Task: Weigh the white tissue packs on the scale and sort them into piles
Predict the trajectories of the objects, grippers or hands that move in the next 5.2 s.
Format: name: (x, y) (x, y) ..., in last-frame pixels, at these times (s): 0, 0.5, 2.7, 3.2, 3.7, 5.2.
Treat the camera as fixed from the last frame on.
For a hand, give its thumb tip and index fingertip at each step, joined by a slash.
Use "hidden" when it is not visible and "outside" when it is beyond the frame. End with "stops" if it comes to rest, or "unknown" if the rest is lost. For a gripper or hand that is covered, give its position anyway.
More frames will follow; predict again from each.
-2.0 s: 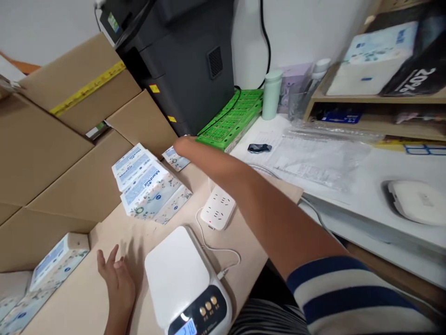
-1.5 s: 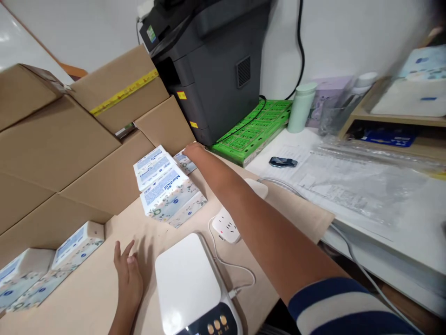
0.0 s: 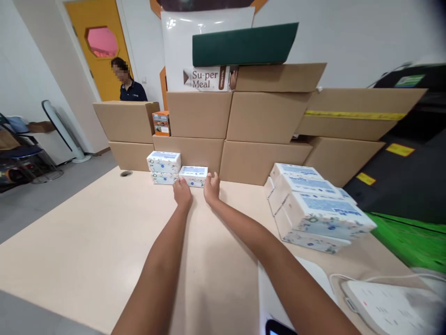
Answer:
white Manhua tissue pack: (194, 176) (195, 177) (209, 131) (340, 286) (329, 277) (323, 284)
left hand: (187, 178)/(182, 177) (186, 179)/(183, 179) (180, 132)/(212, 119) (291, 292)/(281, 237) (277, 269)/(281, 241) (273, 276)/(275, 243)
right hand: (208, 173)/(214, 171) (213, 177)/(217, 176) (240, 114)/(226, 114) outside/(371, 281) (347, 317)/(336, 241) (416, 333)/(334, 252)

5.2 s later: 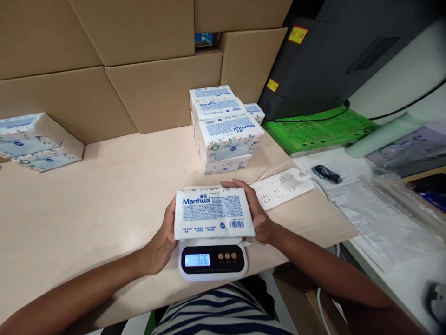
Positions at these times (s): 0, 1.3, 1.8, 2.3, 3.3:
white Manhua tissue pack: (213, 214) (215, 214) (215, 210) (209, 212) (239, 219)
right hand: (260, 223)/(228, 178) (258, 203)/(242, 169) (256, 200)/(242, 167) (251, 197)/(237, 167) (321, 222)/(298, 135)

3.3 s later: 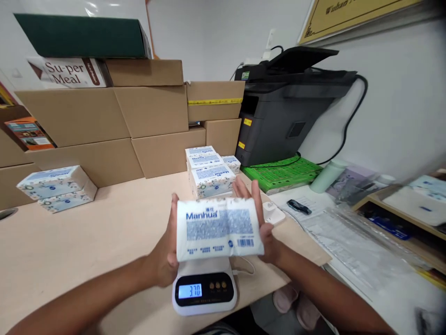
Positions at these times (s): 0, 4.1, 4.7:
white Manhua tissue pack: (219, 229) (232, 156) (232, 156)
white Manhua tissue pack: (52, 181) (181, 226) (204, 238)
left hand: (171, 255)/(176, 196) (142, 237)/(168, 211) (170, 231)/(195, 218)
right hand: (262, 225)/(248, 179) (213, 217)/(192, 204) (236, 244)/(224, 211)

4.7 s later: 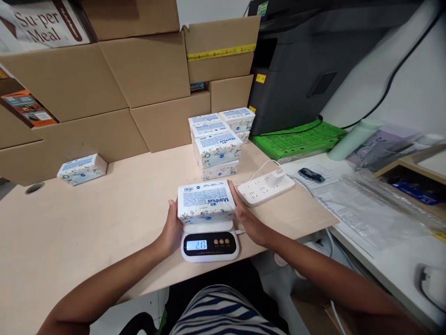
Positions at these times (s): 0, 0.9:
left hand: (172, 195)/(197, 185) (161, 196)/(172, 181)
right hand: (235, 205)/(227, 178) (276, 193)/(261, 176)

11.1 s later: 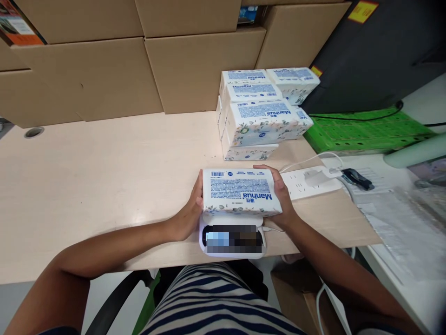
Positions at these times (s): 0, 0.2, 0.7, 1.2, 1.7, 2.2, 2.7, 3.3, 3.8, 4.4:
right hand: (273, 178)/(251, 170) (276, 177)/(250, 169) (294, 166)/(257, 158) (286, 164)/(252, 161) (281, 164)/(249, 164) (282, 163)/(248, 163) (285, 159)/(250, 157) stops

